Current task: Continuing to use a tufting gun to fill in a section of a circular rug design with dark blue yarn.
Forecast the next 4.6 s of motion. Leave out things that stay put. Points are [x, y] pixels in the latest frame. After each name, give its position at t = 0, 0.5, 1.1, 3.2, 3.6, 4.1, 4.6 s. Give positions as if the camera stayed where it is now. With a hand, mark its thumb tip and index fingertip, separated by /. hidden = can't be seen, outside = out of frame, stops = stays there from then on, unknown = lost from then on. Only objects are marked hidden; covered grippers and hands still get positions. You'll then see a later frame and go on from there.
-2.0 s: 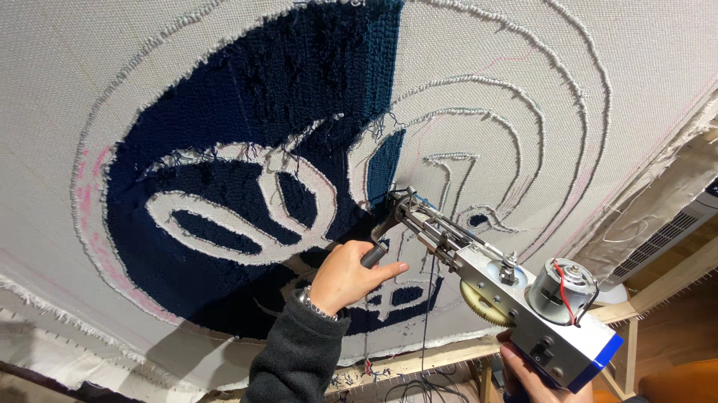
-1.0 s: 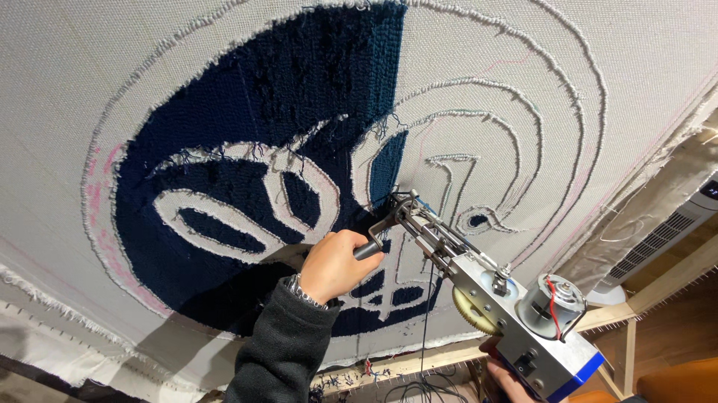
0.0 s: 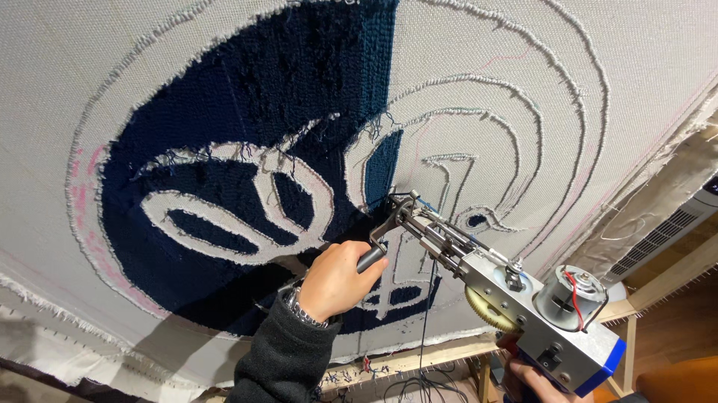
silver and blue tufting gun: [514, 302] [500, 298] [496, 289] [528, 325] [495, 299] [503, 297] [507, 293]
left hand: [386, 264]/[357, 280] [379, 255]/[351, 271] [380, 252]/[354, 266] [396, 283]/[379, 301] [377, 256]/[351, 267] stops
right hand: [513, 370]/[523, 349] [496, 365]/[497, 340] [495, 350]/[486, 334] unknown

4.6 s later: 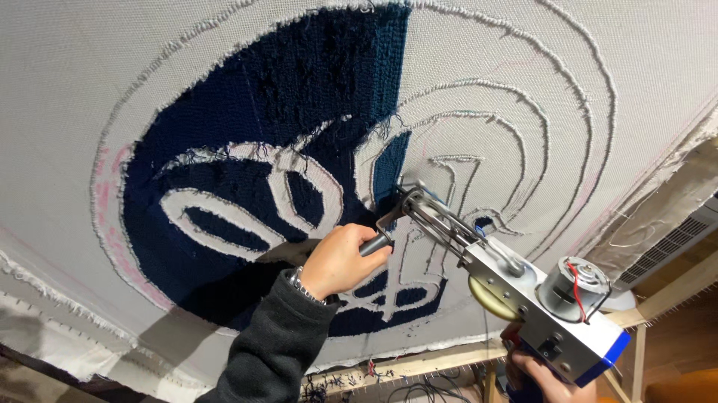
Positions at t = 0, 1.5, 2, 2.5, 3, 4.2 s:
silver and blue tufting gun: [517, 296] [529, 275] [532, 265] [539, 258] [547, 253] [623, 292]
left hand: [387, 253]/[360, 265] [391, 231]/[360, 246] [393, 221]/[362, 239] [393, 212]/[359, 226] [397, 204]/[363, 220] [502, 265]/[502, 268]
right hand: [518, 366]/[530, 350] [521, 341]/[509, 321] [525, 335]/[511, 316] [530, 327]/[516, 311] [534, 321]/[518, 302] [613, 381]/[586, 344]

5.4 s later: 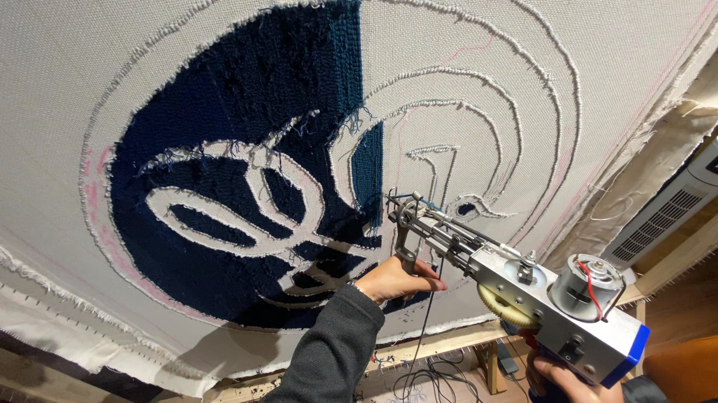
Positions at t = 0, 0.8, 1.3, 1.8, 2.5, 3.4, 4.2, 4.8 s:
silver and blue tufting gun: [527, 298] [502, 277] [481, 265] [490, 266] [498, 264] [508, 259] [513, 253] [519, 240]
left hand: [443, 291]/[444, 292] [428, 264]/[432, 261] [408, 244]/[411, 244] [406, 242]/[405, 245] [410, 245]/[405, 247] [412, 242]/[403, 242] [410, 227]/[394, 242] [413, 214]/[393, 227]
right hand: [541, 371]/[540, 334] [510, 345]/[513, 320] [485, 330]/[483, 309] [495, 332]/[493, 310] [504, 329]/[499, 309] [515, 324]/[504, 310] [525, 339]/[525, 326] [527, 313]/[517, 300]

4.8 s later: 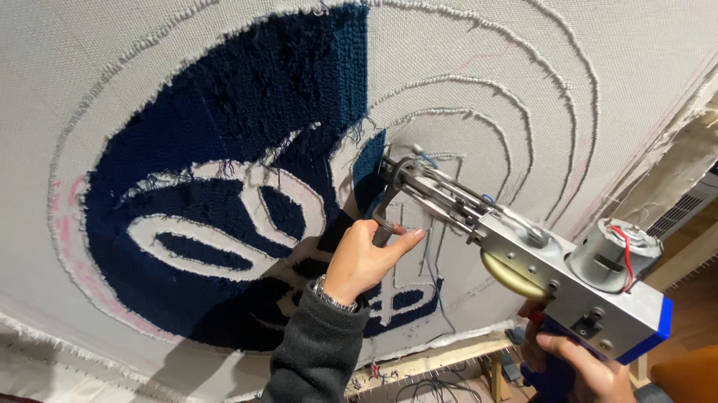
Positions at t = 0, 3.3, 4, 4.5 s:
silver and blue tufting gun: [536, 263] [578, 317] [550, 308] [529, 293]
left hand: [421, 237]/[399, 251] [467, 316]/[466, 310] [450, 306]/[447, 304] [452, 279]/[440, 282]

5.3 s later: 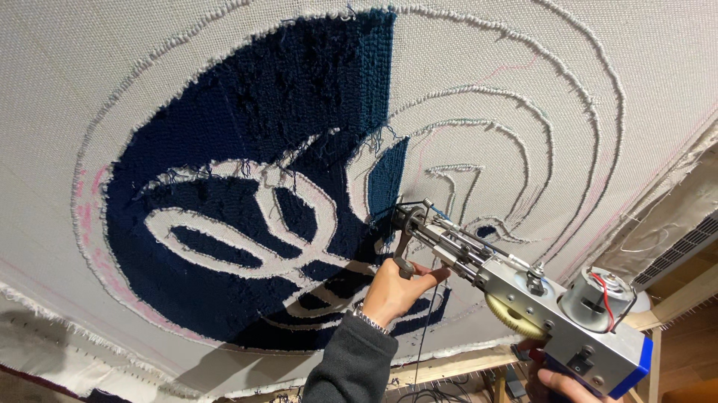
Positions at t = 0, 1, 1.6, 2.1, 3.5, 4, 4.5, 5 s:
silver and blue tufting gun: [533, 302] [543, 299] [551, 284] [562, 278] [587, 254] [662, 305] [665, 335] [594, 328]
left hand: [447, 276]/[430, 288] [443, 269]/[415, 280] [442, 256]/[414, 270] [442, 248]/[415, 267] [468, 228]/[467, 211] [529, 274]/[530, 273] [529, 317]/[514, 316] [495, 325]/[492, 320]
right hand: [540, 376]/[536, 355] [552, 385]/[555, 365] [558, 362]/[556, 348] [565, 351]/[549, 327] [592, 341]/[557, 308] [682, 374]/[660, 350] outside/[661, 390] outside/[590, 393]

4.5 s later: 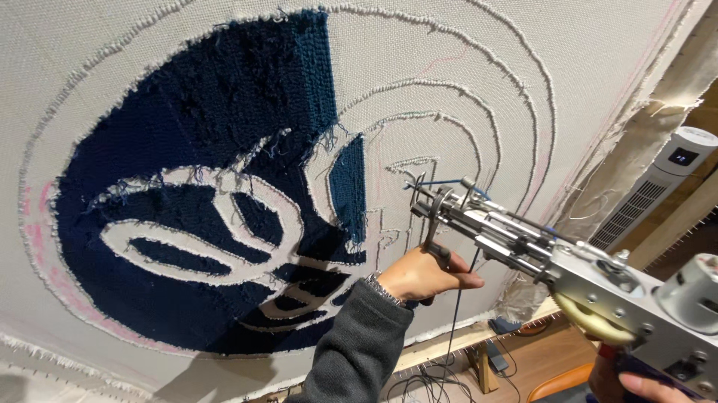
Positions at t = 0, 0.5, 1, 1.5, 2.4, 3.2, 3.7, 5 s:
silver and blue tufting gun: [600, 291] [541, 293] [522, 289] [476, 266] [486, 257] [497, 249] [501, 243] [519, 224]
left hand: [481, 290]/[470, 291] [452, 301]/[451, 297] [441, 298]/[440, 296] [407, 261]/[407, 261] [407, 250]/[402, 238] [408, 238]/[404, 228] [405, 230]/[401, 221] [417, 205]/[414, 190]
right hand: [635, 360]/[605, 342] [567, 370]/[545, 354] [551, 380]/[543, 356] [496, 333]/[493, 314] [502, 324]/[492, 303] [513, 323]/[495, 302] [516, 318]/[500, 298] [532, 318]/[530, 306]

